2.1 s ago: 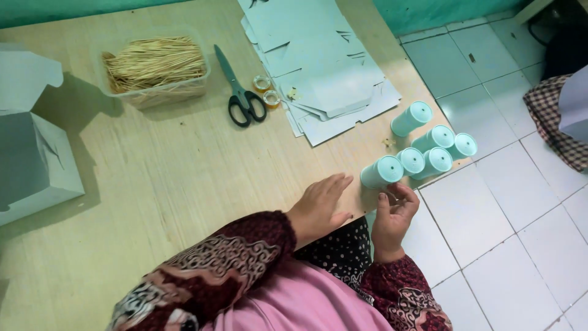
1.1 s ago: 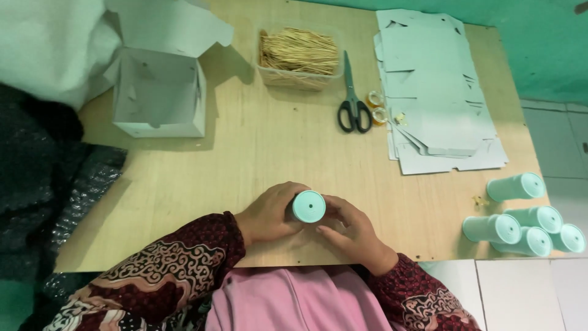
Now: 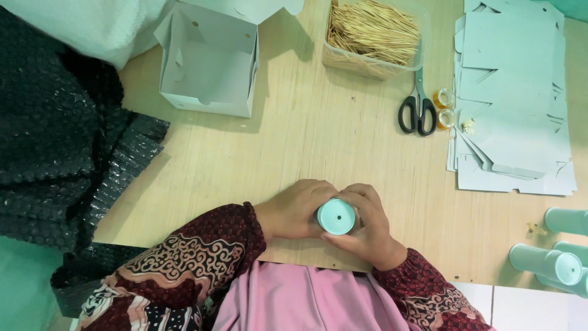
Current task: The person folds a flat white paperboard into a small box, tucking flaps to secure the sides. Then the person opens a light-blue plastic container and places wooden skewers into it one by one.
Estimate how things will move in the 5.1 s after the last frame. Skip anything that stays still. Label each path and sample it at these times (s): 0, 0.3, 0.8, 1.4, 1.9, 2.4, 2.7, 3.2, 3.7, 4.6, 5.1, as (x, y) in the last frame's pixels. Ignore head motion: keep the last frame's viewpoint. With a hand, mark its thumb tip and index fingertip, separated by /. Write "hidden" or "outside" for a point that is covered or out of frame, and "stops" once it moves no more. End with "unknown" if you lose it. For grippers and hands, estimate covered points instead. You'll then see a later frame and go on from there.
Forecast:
light-blue round lid: (337, 217) (338, 222) (398, 206) (385, 201) stops
clear plastic tub of skewers: (374, 37) (374, 37) (374, 37) (374, 37) (374, 38) (358, 89) (351, 126) stops
small bunch of wooden skewers: hidden hidden hidden hidden hidden hidden hidden hidden hidden (394, 131) (378, 141)
left hand: (336, 235)/(340, 204) (335, 235)/(340, 205) (330, 250)/(344, 185) (321, 70)/(317, 47) (326, 60)/(322, 33) (311, 113)/(315, 81) (301, 161)/(303, 125) (337, 146)/(341, 129) (347, 146)/(347, 131) (376, 154)/(382, 144) (378, 144)/(380, 136)
right hand: (321, 232)/(337, 198) (324, 241)/(335, 202) (384, 218)/(403, 191) (406, 102)/(418, 81) (425, 84)/(426, 61) (416, 134)/(410, 109) (412, 172)/(406, 143) (385, 155)/(384, 144) (370, 147)/(374, 141) (391, 133)/(391, 136) (365, 146)/(368, 146)

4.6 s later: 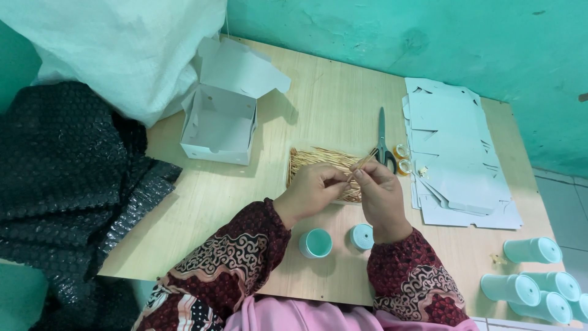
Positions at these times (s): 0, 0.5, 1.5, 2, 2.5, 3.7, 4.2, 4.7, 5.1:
small bunch of wooden skewers: (358, 168) (347, 176) (337, 177) (342, 180) (344, 188) (322, 239) (312, 242) stops
left hand: (347, 186)/(350, 178) (346, 176)/(347, 170) (343, 174)/(340, 174) (345, 181)/(340, 183) (351, 191)/(349, 190) (341, 327)/outside unknown
right hand: (356, 170)/(357, 172) (338, 181)/(341, 181) (328, 204)/(350, 184) (348, 201)/(359, 159) (328, 209)/(344, 164) (325, 236)/(323, 233) (344, 181)/(341, 173) (337, 178)/(338, 172) (346, 175)/(343, 171)

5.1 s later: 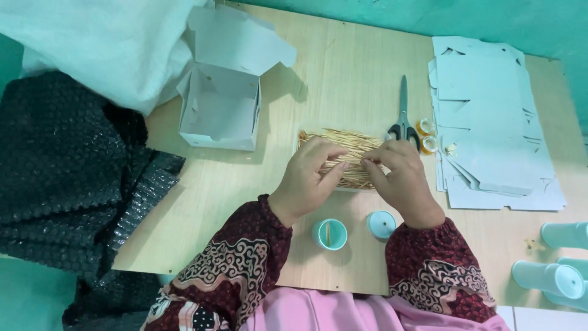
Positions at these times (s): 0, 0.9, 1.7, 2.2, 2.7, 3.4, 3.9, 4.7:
small bunch of wooden skewers: hidden (350, 150) (354, 163) (358, 198) (353, 217) (345, 226) (332, 226) hidden
left hand: (348, 164)/(351, 151) (351, 144)/(350, 150) (359, 163)/(359, 168) (367, 195)/(364, 198) (363, 218)/(358, 221) (343, 231)/(346, 222) (329, 222)/(336, 209) (352, 160)/(356, 160)
right hand: (365, 160)/(362, 156) (363, 158)/(365, 154) (354, 170)/(358, 173) (350, 218)/(360, 164) (354, 244)/(365, 186) (347, 222)/(346, 222) (338, 216)/(335, 214) (364, 167)/(365, 160)

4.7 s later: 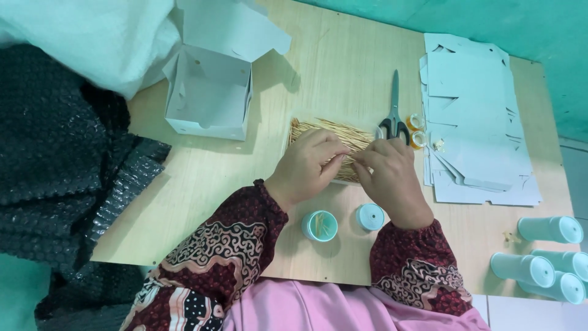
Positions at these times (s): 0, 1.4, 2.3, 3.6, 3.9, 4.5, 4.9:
small bunch of wooden skewers: hidden (337, 160) (346, 176) (350, 179) (350, 186) (326, 223) (318, 220)
left hand: (343, 155)/(347, 155) (342, 154)/(343, 158) (352, 176)/(354, 176) (350, 185)/(351, 191) (352, 191)/(355, 191) (319, 215)/(323, 209) (318, 218)/(321, 211)
right hand: (354, 163)/(355, 156) (330, 191)/(347, 144) (330, 193)/(344, 158) (363, 177)/(356, 166) (354, 182)/(354, 179) (333, 217)/(334, 215) (319, 219)/(318, 215)

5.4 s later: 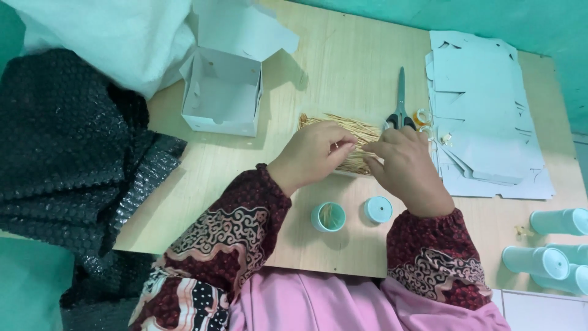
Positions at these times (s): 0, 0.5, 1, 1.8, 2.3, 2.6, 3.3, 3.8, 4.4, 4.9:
small bunch of wooden skewers: hidden hidden (357, 146) (349, 153) (340, 147) (338, 141) (342, 141) (342, 140) (349, 144) (339, 140)
left hand: (353, 147)/(356, 143) (349, 137)/(354, 136) (357, 146)/(360, 135) (356, 150)/(355, 152) (345, 139)/(348, 139) (343, 134)/(346, 134) (344, 135)/(347, 133) (342, 135)/(346, 133) (349, 140)/(353, 136) (340, 134)/(344, 131)
right hand: (368, 160)/(369, 152) (364, 154)/(364, 150) (362, 148)/(359, 145) (340, 177)/(351, 132) (364, 157)/(365, 146) (361, 154)/(362, 149) (361, 146)/(360, 144) (365, 144)/(361, 147) (354, 146)/(349, 151) (367, 140)/(361, 144)

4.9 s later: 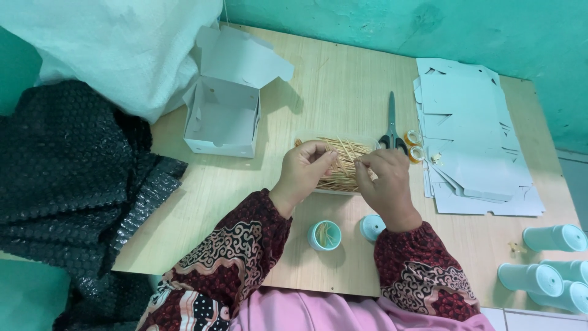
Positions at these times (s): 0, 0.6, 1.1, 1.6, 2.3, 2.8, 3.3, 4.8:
small bunch of wooden skewers: (333, 160) (344, 178) (346, 181) (346, 184) (351, 208) (340, 223) (322, 227) hidden
left hand: (333, 154)/(337, 151) (346, 171)/(345, 173) (350, 177)/(348, 179) (354, 183)/(355, 181) (350, 211)/(354, 212) (340, 225)/(344, 224) (317, 224)/(323, 217) (333, 159)/(335, 157)
right hand: (360, 160)/(354, 163) (334, 213)/(350, 145) (335, 209)/(343, 154) (336, 211)/(341, 159) (353, 209)/(355, 203) (344, 220)/(343, 222) (328, 218)/(327, 219) (357, 176)/(359, 165)

